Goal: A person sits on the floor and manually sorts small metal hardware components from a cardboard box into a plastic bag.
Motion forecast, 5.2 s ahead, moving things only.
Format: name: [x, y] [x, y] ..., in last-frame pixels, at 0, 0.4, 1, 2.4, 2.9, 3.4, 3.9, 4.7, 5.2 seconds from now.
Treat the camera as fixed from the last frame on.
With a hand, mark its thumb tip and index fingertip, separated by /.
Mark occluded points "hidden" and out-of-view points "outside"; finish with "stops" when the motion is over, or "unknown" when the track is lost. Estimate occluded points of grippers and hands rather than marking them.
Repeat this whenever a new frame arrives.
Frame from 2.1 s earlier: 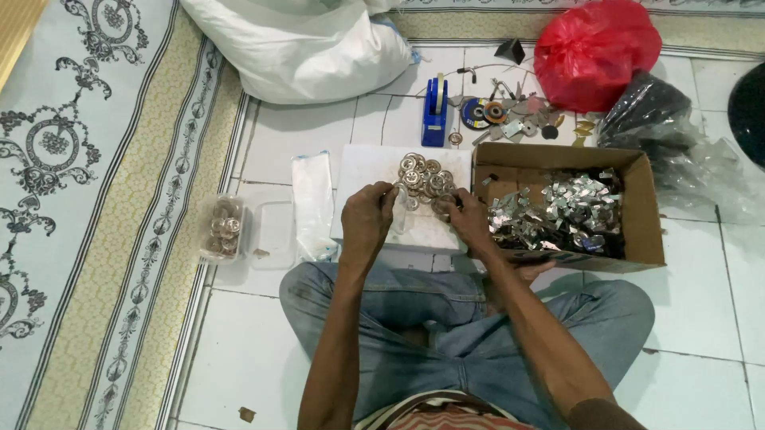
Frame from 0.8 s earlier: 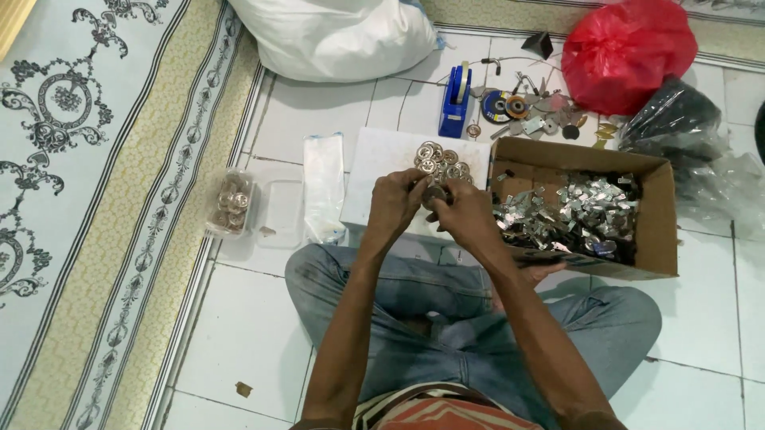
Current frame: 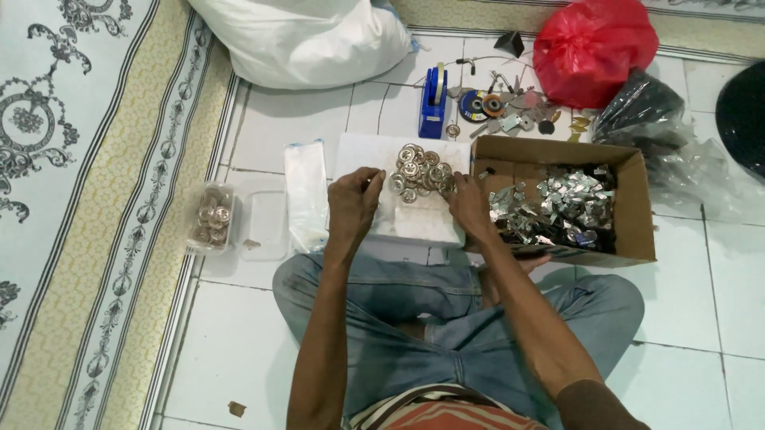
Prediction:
small clear plastic bag: [385, 205] [398, 204] [406, 206] [377, 199] [389, 210] [397, 206] [402, 205] [415, 202] [417, 203]
bunch of round metal discs: hidden hidden hidden hidden hidden [447, 185] [444, 188] [450, 190] [463, 189]
left hand: [380, 175]/[384, 177] [393, 182]/[396, 182] [405, 183]/[406, 183] [370, 166]/[373, 167] [385, 189]/[386, 190] [393, 181]/[396, 184] [397, 182]/[400, 184] [413, 179]/[414, 179] [414, 179]/[416, 179]
right hand: [450, 194]/[454, 177] [442, 197]/[451, 188] [445, 189]/[454, 184] [453, 210]/[451, 207] [440, 192]/[433, 177] [456, 186]/[454, 183] [441, 195]/[446, 189] [448, 195]/[453, 190] [456, 190]/[467, 188]

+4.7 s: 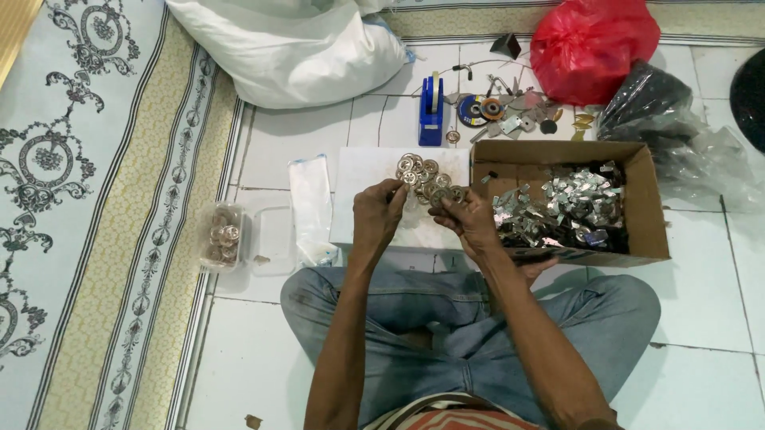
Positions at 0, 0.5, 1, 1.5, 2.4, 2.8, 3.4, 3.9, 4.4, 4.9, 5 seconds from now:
small clear plastic bag: [410, 211] [412, 212] [416, 222] [414, 221] [368, 211] [416, 224] [412, 218] stops
bunch of round metal discs: [448, 196] [459, 195] [430, 211] [423, 209] hidden hidden hidden hidden hidden hidden hidden
bunch of round metal discs: hidden hidden hidden hidden hidden hidden hidden [447, 195] [450, 197] [423, 203] [414, 207]
left hand: [406, 188]/[408, 188] [408, 189]/[410, 188] [415, 192]/[419, 194] [417, 195]/[420, 197] [356, 173]/[362, 175] [410, 213]/[410, 211] [402, 203]/[402, 204] [400, 202]/[400, 204] [402, 203]/[402, 203] [407, 196]/[406, 196] [405, 196]/[406, 195]
right hand: [446, 201]/[451, 196] [451, 196]/[463, 194] [432, 220]/[434, 202] [421, 223]/[421, 221] [372, 221]/[364, 215] [435, 202]/[425, 209] [440, 195]/[439, 187] [446, 198]/[445, 188] [446, 199]/[445, 196] [433, 200]/[436, 200] [422, 205]/[422, 203]

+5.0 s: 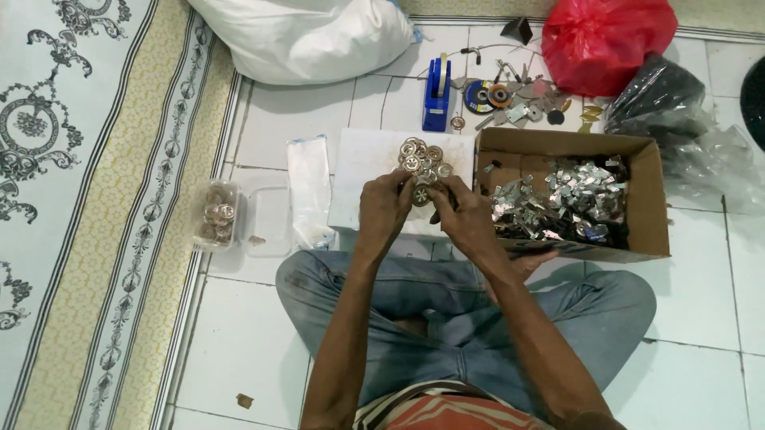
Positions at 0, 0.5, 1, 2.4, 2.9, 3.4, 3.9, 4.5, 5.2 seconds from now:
small clear plastic bag: [417, 208] [418, 204] [415, 209] [411, 196] [409, 195] [407, 194] [411, 189] [415, 191] [416, 191]
left hand: [416, 182]/[416, 181] [412, 181]/[415, 181] [413, 183]/[418, 181] [403, 175]/[404, 176] [400, 175]/[402, 176] [396, 176]/[398, 177] [399, 174]/[402, 174] stops
right hand: [433, 191]/[433, 189] [432, 184]/[436, 181] [417, 204]/[406, 178] [446, 186]/[439, 177] [459, 178]/[459, 169] [458, 176]/[458, 161] [450, 178]/[460, 172] [460, 172]/[461, 173] [463, 175]/[461, 174]

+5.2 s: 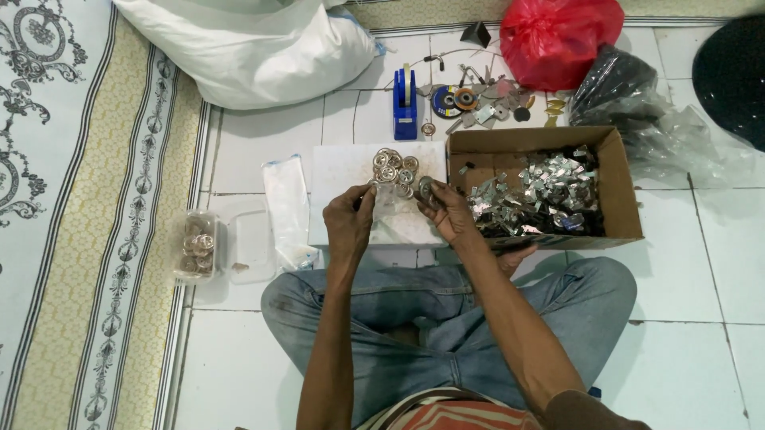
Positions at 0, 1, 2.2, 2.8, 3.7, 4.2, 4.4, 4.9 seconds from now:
small clear plastic bag: [386, 207] [394, 208] [393, 215] [395, 215] [376, 212] [370, 201] stops
bunch of round metal discs: [427, 189] [397, 195] [409, 207] [407, 215] hidden hidden hidden hidden
left hand: [372, 191]/[375, 189] [389, 195]/[391, 192] [389, 199]/[395, 197] [388, 203]/[393, 203] [368, 192]/[371, 190] [353, 187]/[356, 188] stops
right hand: [433, 183]/[432, 183] [403, 198]/[395, 189] [407, 206]/[403, 194] [404, 217]/[404, 195] [385, 215]/[375, 205] [412, 160]/[406, 157] [411, 187]/[408, 174] [409, 184]/[406, 176]

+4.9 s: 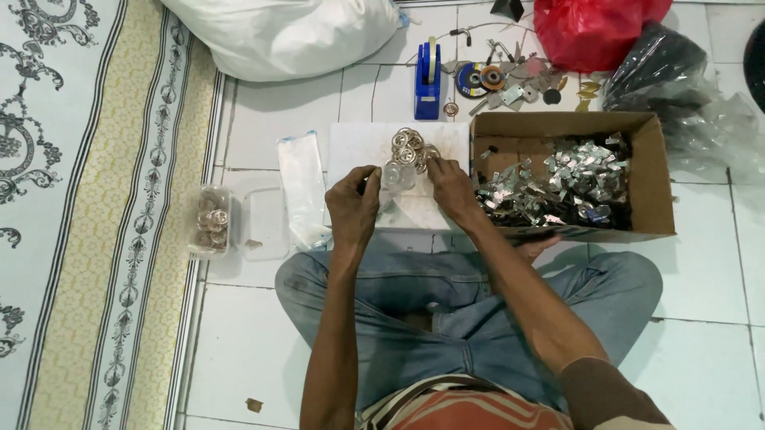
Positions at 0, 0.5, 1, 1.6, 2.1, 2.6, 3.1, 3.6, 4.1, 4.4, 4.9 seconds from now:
bunch of round metal discs: hidden [450, 165] [436, 166] [418, 162] hidden hidden hidden hidden hidden hidden hidden
right hand: [430, 171]/[427, 162] [446, 163]/[454, 157] [443, 166]/[447, 162] [421, 166]/[418, 159] [428, 183]/[433, 174] [429, 188]/[435, 174] [439, 173]/[437, 152] [429, 188]/[424, 176] [422, 191]/[419, 184] [441, 188]/[431, 171] [452, 176]/[453, 164]

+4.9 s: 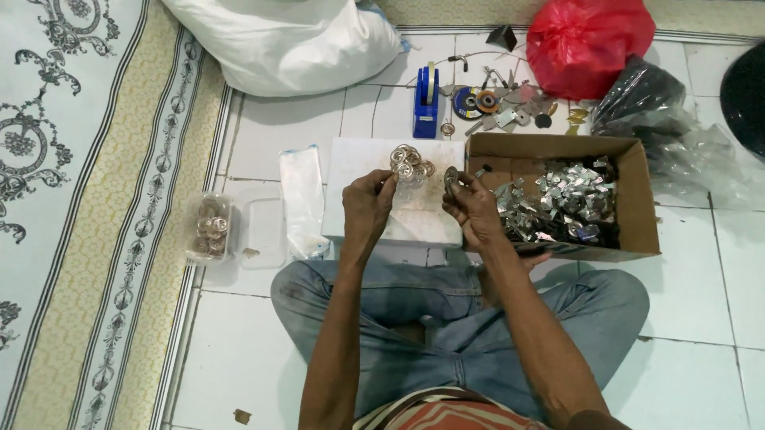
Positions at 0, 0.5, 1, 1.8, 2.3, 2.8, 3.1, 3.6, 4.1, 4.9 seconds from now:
small clear plastic bag: [408, 193] [405, 190] [385, 191] [389, 192] [399, 189] [406, 185] [404, 188] [381, 188] [386, 193] [394, 189]
bunch of round metal discs: [452, 180] [409, 178] hidden hidden hidden hidden hidden hidden hidden hidden
bunch of round metal discs: hidden hidden hidden [428, 169] [441, 180] [434, 168] [404, 173] hidden hidden hidden
left hand: [394, 179]/[397, 178] [399, 180]/[400, 179] [371, 164]/[376, 165] [372, 172]/[376, 173] [384, 170]/[388, 173] [396, 172]/[398, 170] [397, 173]/[400, 173] [366, 157]/[371, 159] [368, 170]/[373, 173] [381, 169]/[384, 170]
right hand: [456, 187]/[457, 176] [416, 189]/[409, 163] [436, 167]/[428, 160] [425, 184]/[420, 177] [442, 179]/[445, 169] [445, 167]/[440, 156] [419, 181]/[404, 171] [446, 149]/[441, 143] [412, 199]/[408, 181] [445, 175]/[447, 177]

